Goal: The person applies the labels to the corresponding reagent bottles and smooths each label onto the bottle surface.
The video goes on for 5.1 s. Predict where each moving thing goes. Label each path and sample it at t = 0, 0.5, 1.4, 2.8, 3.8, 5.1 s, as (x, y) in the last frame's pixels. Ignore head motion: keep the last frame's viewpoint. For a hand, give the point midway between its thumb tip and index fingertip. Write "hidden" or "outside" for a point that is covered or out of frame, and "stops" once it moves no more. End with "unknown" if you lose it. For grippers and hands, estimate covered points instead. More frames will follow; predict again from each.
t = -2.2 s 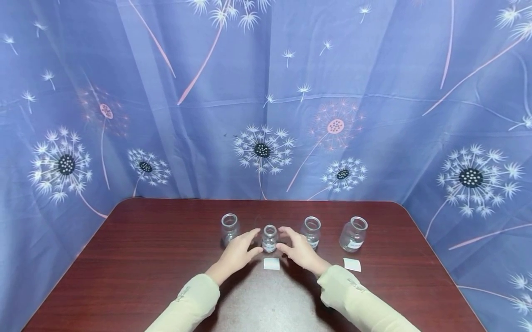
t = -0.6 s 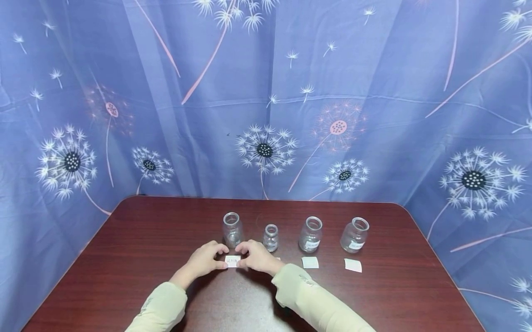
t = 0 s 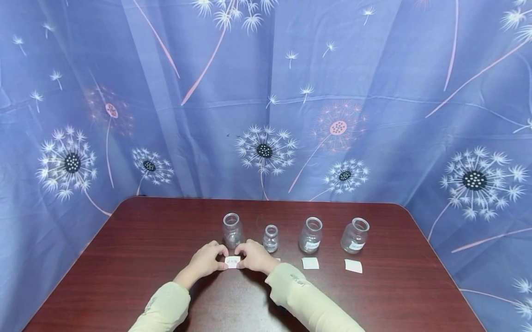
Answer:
white adhesive label with writing: (233, 262) (233, 262) (233, 263) (232, 252) (234, 247) (236, 260)
left hand: (229, 263) (229, 264) (230, 263) (228, 252) (232, 250) (234, 260)

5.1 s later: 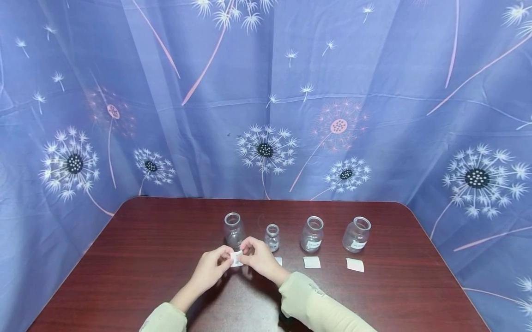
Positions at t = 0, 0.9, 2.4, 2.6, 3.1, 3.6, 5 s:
white adhesive label with writing: (237, 259) (237, 257) (240, 259) (239, 259) (241, 262) (240, 264) (240, 270)

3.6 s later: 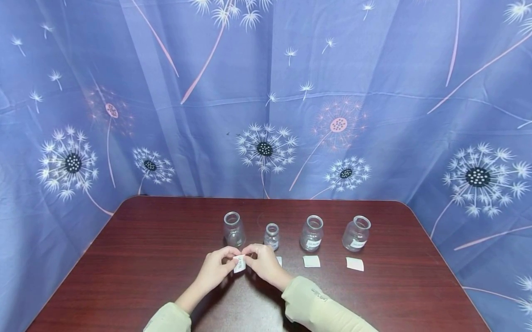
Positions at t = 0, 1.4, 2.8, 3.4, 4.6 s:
white adhesive label with writing: (239, 264) (239, 269) (241, 268) (240, 257) (251, 260)
left hand: (241, 258) (242, 262) (240, 264) (235, 259) (224, 265)
right hand: (245, 257) (246, 264) (248, 262) (251, 257) (257, 254)

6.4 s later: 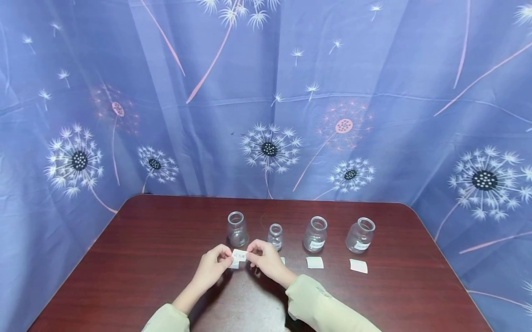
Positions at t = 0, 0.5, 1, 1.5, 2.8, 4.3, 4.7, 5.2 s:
white adhesive label with writing: (239, 255) (236, 245) (236, 242) stops
left hand: (234, 258) (233, 251) (232, 246) (233, 244) (233, 230) stops
right hand: (250, 256) (246, 244) (245, 241) (247, 240) (246, 232) stops

